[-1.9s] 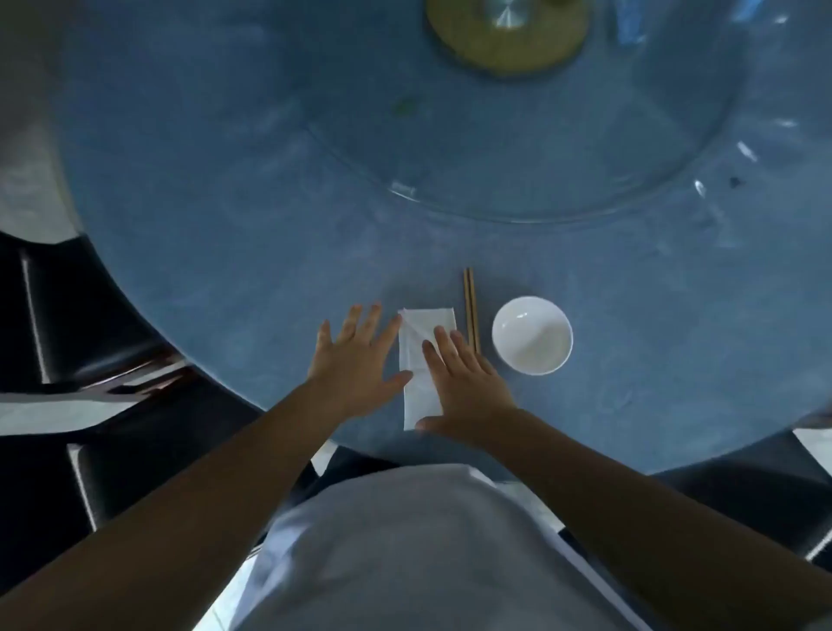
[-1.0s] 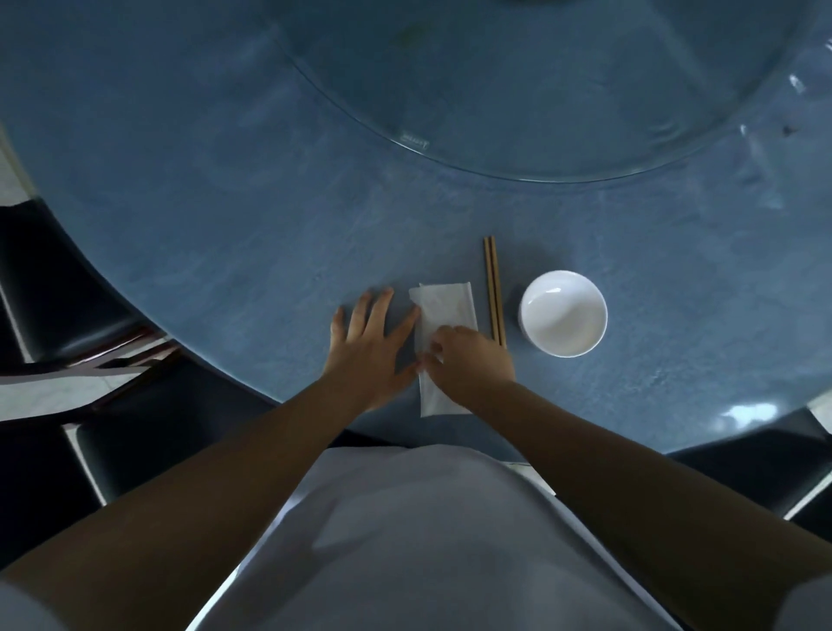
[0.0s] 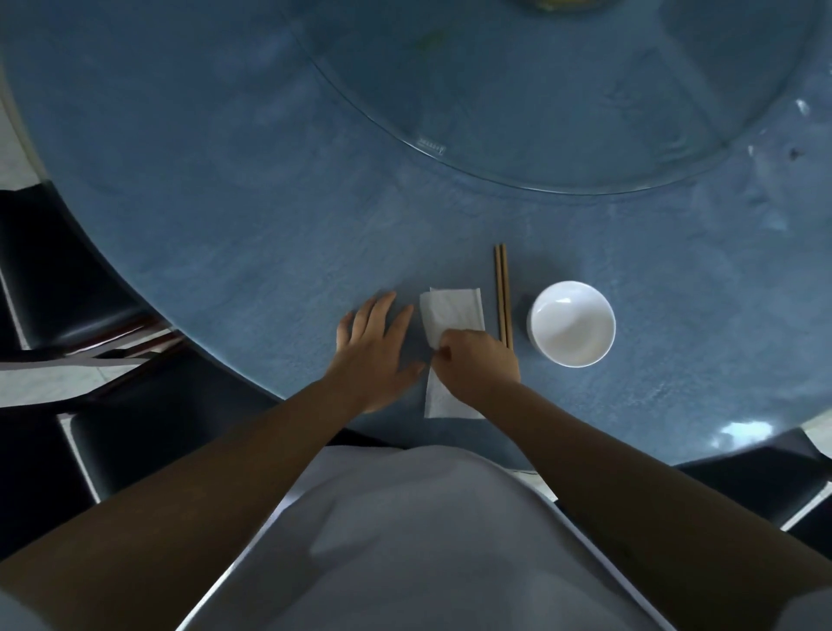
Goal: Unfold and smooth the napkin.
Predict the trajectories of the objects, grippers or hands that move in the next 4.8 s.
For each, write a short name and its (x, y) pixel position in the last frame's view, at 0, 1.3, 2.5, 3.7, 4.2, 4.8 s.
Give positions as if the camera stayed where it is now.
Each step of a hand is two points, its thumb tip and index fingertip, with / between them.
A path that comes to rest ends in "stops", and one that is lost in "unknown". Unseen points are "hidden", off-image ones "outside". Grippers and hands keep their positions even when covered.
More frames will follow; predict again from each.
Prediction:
white paper napkin: (454, 351) (383, 319) (380, 321) (370, 320) stops
left hand: (421, 361)/(402, 306) (342, 307)/(346, 307) (363, 383)/(362, 343) (364, 330)/(329, 287) (341, 336)/(298, 289) (360, 329)/(341, 285)
right hand: (442, 350)/(447, 362) (421, 300)/(428, 317) (402, 333)/(412, 297) (378, 314)/(400, 264) (394, 310)/(421, 257) (376, 327)/(395, 278)

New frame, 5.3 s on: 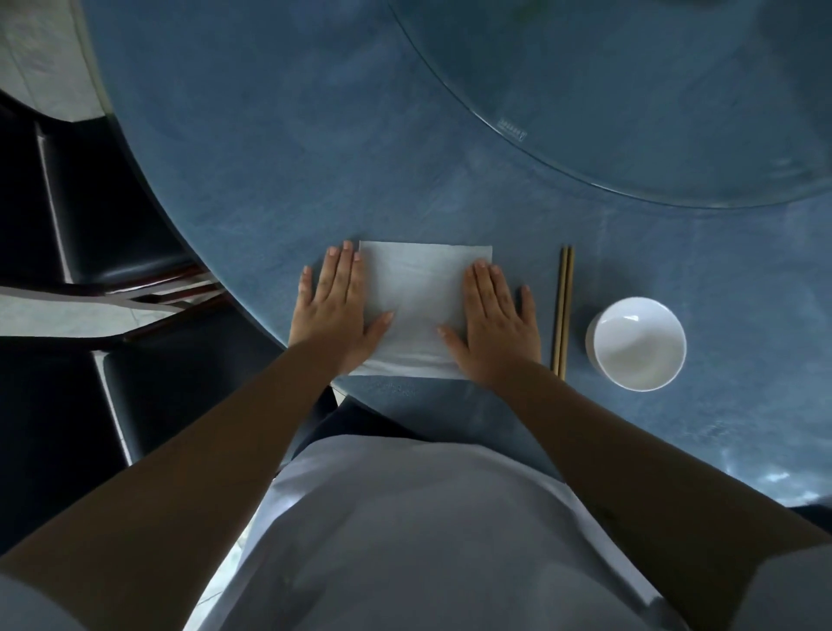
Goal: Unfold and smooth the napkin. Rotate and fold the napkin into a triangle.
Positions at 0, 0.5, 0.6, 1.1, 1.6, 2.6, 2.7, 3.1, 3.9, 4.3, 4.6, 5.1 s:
white paper napkin: (421, 310) (419, 316) (419, 316) (415, 312) (411, 319) (412, 306) (406, 306) (405, 308) (403, 306) (401, 311) (400, 308) (406, 327)
left hand: (387, 307)/(350, 251) (358, 368)/(325, 328) (365, 364)/(335, 335) (332, 330)/(333, 333) (347, 336)/(350, 334) (350, 307)/(345, 282) (342, 309)/(333, 279) (388, 332)/(383, 295) (396, 399)/(400, 354) (397, 396)/(395, 371) (397, 382)/(398, 375) (382, 397)/(374, 348)
right hand: (443, 324)/(475, 271) (482, 261)/(493, 244) (478, 262)/(490, 257) (485, 256)/(489, 264) (493, 288)/(488, 290) (486, 304)/(487, 320) (484, 307)/(492, 323) (426, 317)/(423, 288) (435, 395)/(432, 342) (433, 381)/(431, 361) (419, 405)/(422, 362) (430, 382)/(421, 378)

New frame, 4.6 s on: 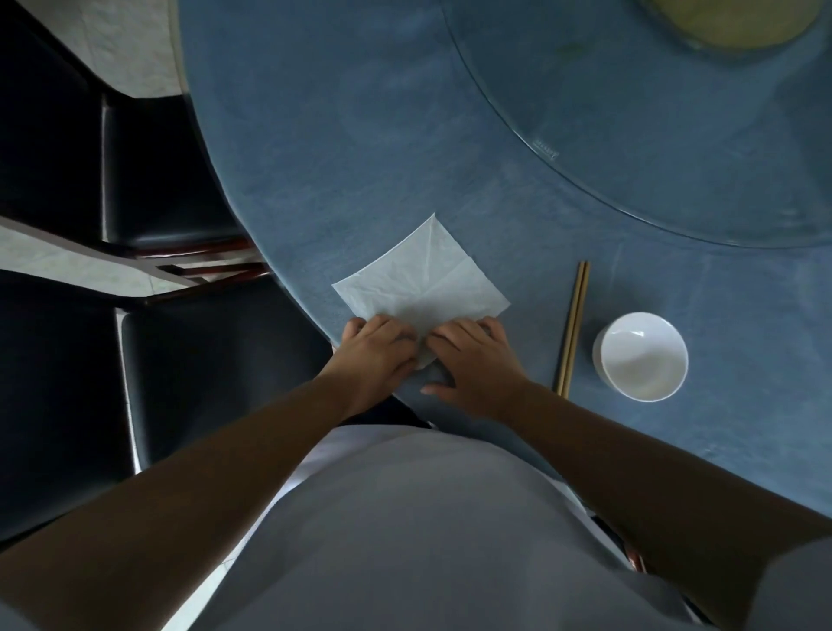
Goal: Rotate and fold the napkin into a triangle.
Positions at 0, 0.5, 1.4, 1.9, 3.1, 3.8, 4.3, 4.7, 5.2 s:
white paper napkin: (422, 294) (426, 312) (422, 291) stops
left hand: (410, 363)/(412, 357) (394, 375)/(392, 328) (364, 299)/(368, 285) (358, 296)/(357, 285) (340, 300)/(343, 288) (340, 302)/(345, 288) (358, 316)/(352, 285) (403, 359)/(394, 309) (365, 356)/(336, 305)
right hand: (427, 388)/(435, 348) (443, 363)/(433, 361) (447, 266)/(464, 285) (442, 256)/(457, 268) (511, 314)/(517, 330) (510, 322)/(519, 338) (507, 309)/(514, 302) (425, 359)/(441, 311) (466, 352)/(493, 305)

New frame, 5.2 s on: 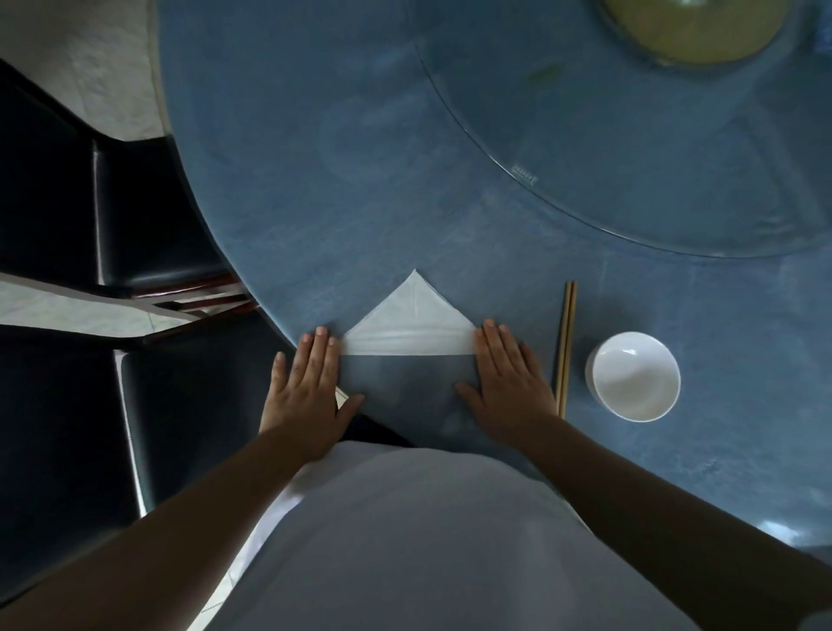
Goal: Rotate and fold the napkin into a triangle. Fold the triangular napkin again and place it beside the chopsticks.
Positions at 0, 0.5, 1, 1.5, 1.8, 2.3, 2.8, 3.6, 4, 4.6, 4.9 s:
white paper napkin: (413, 324) (410, 324) (410, 325) (412, 324) (412, 326) (415, 324) (414, 318) (422, 296) (436, 333) (426, 333) (427, 328)
left hand: (359, 392)/(327, 342) (366, 391)/(345, 341) (335, 365)/(306, 338) (322, 357)/(324, 357) (329, 354)/(324, 353) (338, 346)/(339, 349) (359, 323)/(350, 312) (369, 256)/(381, 229) (392, 274)/(401, 264) (366, 242)/(371, 235) (381, 339)/(400, 311)
right hand: (460, 381)/(484, 332) (422, 353)/(434, 304) (436, 360)/(452, 304) (440, 383)/(446, 327) (444, 392)/(447, 338) (451, 394)/(448, 343) (449, 383)/(453, 332) (417, 342)/(409, 308) (432, 380)/(442, 392) stops

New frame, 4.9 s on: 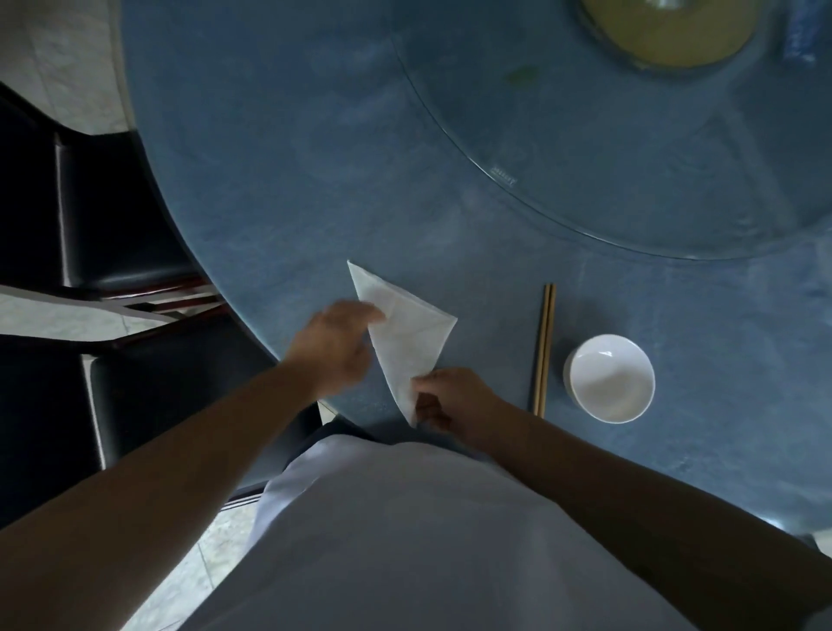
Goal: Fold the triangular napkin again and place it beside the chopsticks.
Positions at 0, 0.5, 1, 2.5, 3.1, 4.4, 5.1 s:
white paper napkin: (406, 333) (401, 328) (390, 310) stops
left hand: (359, 344)/(379, 316) (380, 373)/(384, 355) (367, 317)/(356, 340) (360, 303)/(362, 322) (359, 297)/(353, 296) (363, 323)/(357, 287) (364, 296)/(350, 292)
right hand: (409, 389)/(416, 399) (407, 369)/(411, 389) (438, 340)/(438, 326) (426, 324)/(434, 329) (431, 320)/(442, 320) (421, 386)/(431, 331) (419, 380)/(431, 329)

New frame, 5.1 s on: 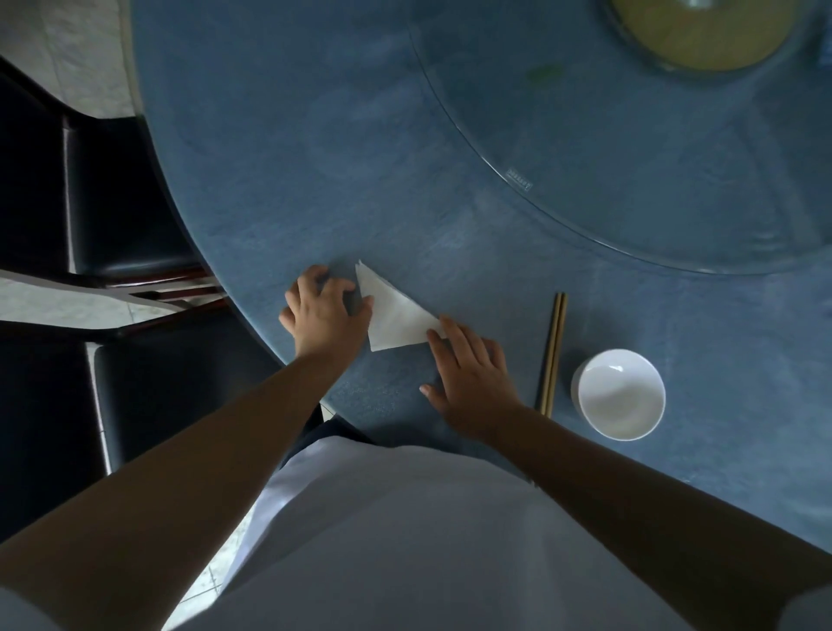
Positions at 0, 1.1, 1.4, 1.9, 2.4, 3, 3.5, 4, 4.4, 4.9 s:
white paper napkin: (393, 315) (398, 317) (398, 319) (398, 320) (395, 317) (413, 337) (420, 353) (461, 379) (500, 389) (502, 387)
left hand: (370, 299)/(356, 294) (376, 304)/(369, 262) (364, 285)/(369, 275) (378, 288)/(373, 270) (384, 303)/(381, 297) (405, 278)/(410, 265) (410, 277)/(410, 291) (475, 309)/(472, 324) (532, 328)/(524, 338) (533, 322)/(523, 330)
right hand: (423, 387)/(437, 335) (441, 346)/(453, 323) (443, 338)/(450, 328) (431, 347)/(448, 330) (407, 329)/(411, 296) (424, 344)/(435, 362) (452, 385)/(453, 408) (484, 434)/(487, 461) (505, 450)/(501, 474) (508, 444)/(500, 465)

